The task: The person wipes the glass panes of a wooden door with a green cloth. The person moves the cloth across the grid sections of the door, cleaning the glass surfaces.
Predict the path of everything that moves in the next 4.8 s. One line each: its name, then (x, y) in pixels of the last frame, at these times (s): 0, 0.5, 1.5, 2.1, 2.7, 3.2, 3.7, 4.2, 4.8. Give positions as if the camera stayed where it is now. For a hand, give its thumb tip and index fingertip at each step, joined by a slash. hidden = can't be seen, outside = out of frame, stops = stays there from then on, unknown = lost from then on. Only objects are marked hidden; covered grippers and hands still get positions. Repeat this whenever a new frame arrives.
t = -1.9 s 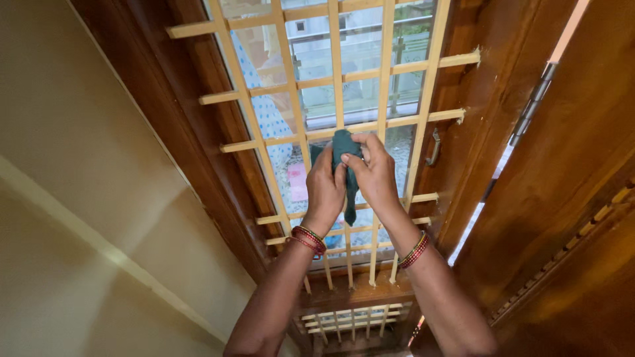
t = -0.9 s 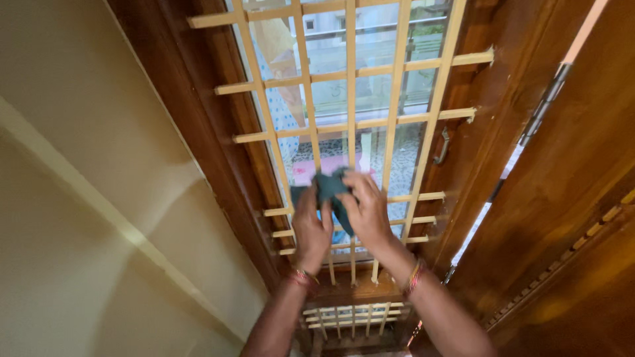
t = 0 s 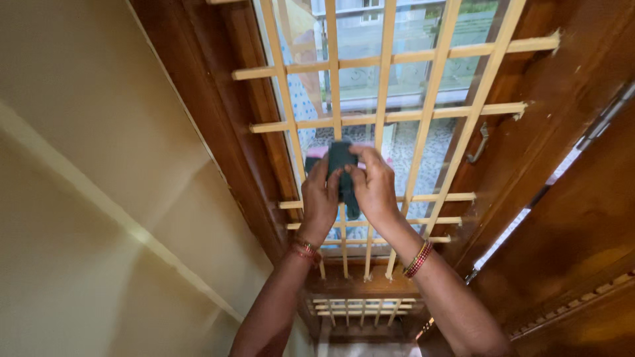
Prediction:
green cloth: (341, 162) (342, 192) (302, 189) (298, 181) (314, 225) (305, 206) (310, 191) (304, 206) (308, 197)
left hand: (337, 171)/(332, 155) (337, 202)/(334, 184) (300, 197)/(293, 183) (298, 187)/(289, 177) (296, 252)/(292, 233) (302, 212)/(290, 185) (309, 199)/(303, 184) (298, 242)/(293, 214) (301, 202)/(295, 185)
right hand: (353, 166)/(353, 151) (356, 199)/(355, 188) (308, 196)/(311, 188) (304, 188)/(306, 178) (328, 254)/(325, 243) (326, 229)/(321, 204) (325, 210)/(325, 195) stops

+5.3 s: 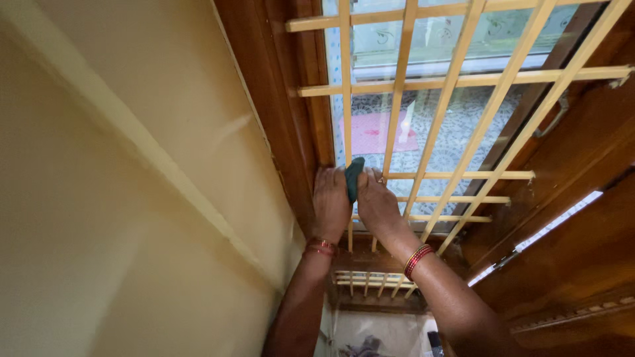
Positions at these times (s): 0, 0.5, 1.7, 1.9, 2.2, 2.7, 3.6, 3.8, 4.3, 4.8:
green cloth: (353, 177) (348, 183) (349, 172) (349, 164) (356, 180) (405, 172) (371, 175) (381, 182) stops
left hand: (343, 186)/(343, 172) (342, 206)/(339, 192) (342, 180)/(336, 159) (343, 189)/(340, 169) (346, 196)/(338, 163) (343, 195)/(337, 161) (340, 196)/(336, 160) (341, 198)/(335, 162) (344, 197)/(336, 161) (343, 195)/(338, 167)
right hand: (365, 190)/(364, 174) (365, 191)/(361, 168) (330, 190)/(344, 166) (331, 183)/(345, 166) (355, 201)/(358, 191) (377, 200)/(388, 181) (368, 174)/(372, 166) (385, 188)/(385, 171) (378, 185)/(392, 162) (369, 179)/(380, 153)

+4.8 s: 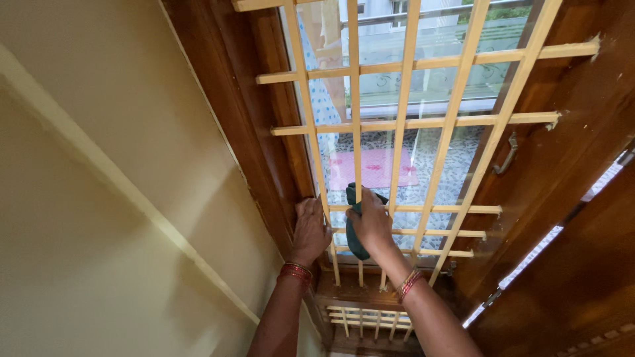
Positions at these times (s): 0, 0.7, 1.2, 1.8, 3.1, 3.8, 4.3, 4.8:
green cloth: (357, 216) (372, 225) (393, 217) (393, 225) (385, 206) (425, 213) (348, 224) (350, 211)
left hand: (327, 226)/(322, 199) (327, 227)/(319, 196) (391, 230)/(388, 191) (386, 230)/(388, 195) (371, 237)/(383, 202) (405, 237)/(412, 208) (365, 244)/(353, 225) (369, 236)/(358, 227)
right hand: (348, 210)/(357, 186) (389, 242)/(381, 228) (422, 223)/(436, 202) (412, 212)/(421, 210) (416, 208)/(426, 202) (425, 207)/(427, 203) (415, 210)/(425, 207) (414, 211)/(423, 209)

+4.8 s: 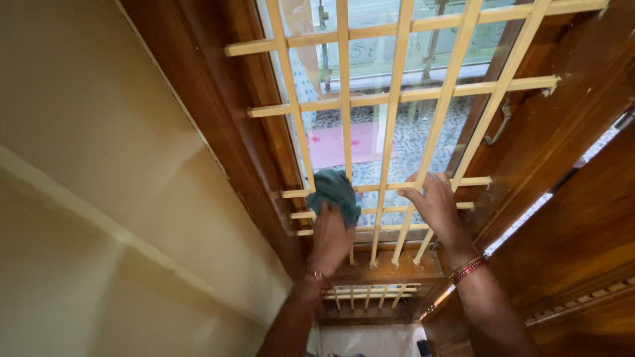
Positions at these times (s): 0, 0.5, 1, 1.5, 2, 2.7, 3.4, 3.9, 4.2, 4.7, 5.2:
green cloth: (333, 194) (340, 188) (343, 197) (347, 207) (340, 207) (378, 231) (397, 152) (385, 142) (374, 151) stops
left hand: (354, 219)/(342, 210) (347, 209)/(341, 195) (348, 223)/(340, 188) (339, 210)/(338, 187) (340, 234)/(337, 198) (348, 227)/(344, 207) (371, 163)/(375, 144) (379, 175)/(375, 148) (427, 279)/(419, 262) unknown
right hand: (399, 191)/(409, 188) (400, 191)/(411, 183) (398, 191)/(410, 187) (399, 195)/(409, 191) (400, 198)/(429, 171) (402, 212)/(405, 209) (423, 149)/(423, 140) (384, 152)/(399, 138) (377, 148)/(393, 135) stops

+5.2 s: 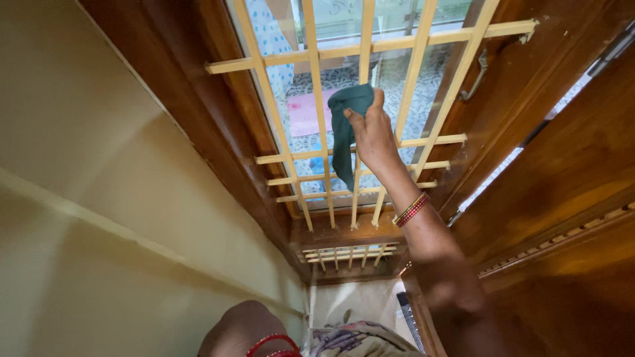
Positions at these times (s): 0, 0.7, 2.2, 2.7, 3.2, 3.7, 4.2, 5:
green cloth: (345, 116) (365, 143) (413, 70) (396, 147) (420, 148) (464, 99) (466, 86) (440, 157)
right hand: (350, 110)/(364, 96) (373, 148)/(388, 138) (411, 73)/(420, 62) (394, 131)/(406, 124) (419, 141)/(434, 138) (463, 93)/(473, 81) (460, 75)/(470, 61) (445, 149)/(452, 131)

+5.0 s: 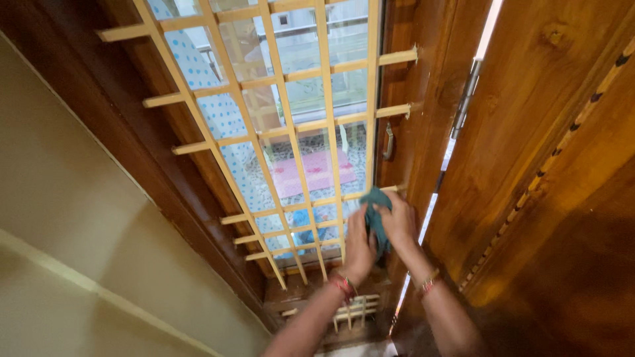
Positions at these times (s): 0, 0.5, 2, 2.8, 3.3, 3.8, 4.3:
green cloth: (375, 212) (373, 216) (373, 212) (372, 219) (384, 226) (377, 217) (372, 223)
left hand: (371, 231)/(364, 203) (372, 239)/(370, 219) (380, 233)/(368, 215) (377, 236)/(371, 237) (386, 238)/(382, 219) (373, 242)/(377, 234) (374, 232)/(377, 224)
right hand: (378, 205)/(381, 190) (378, 198)/(374, 191) (372, 194)/(377, 187) (384, 208)/(381, 198) (376, 209)/(373, 192) (378, 220)/(373, 191) (380, 207)/(372, 191)

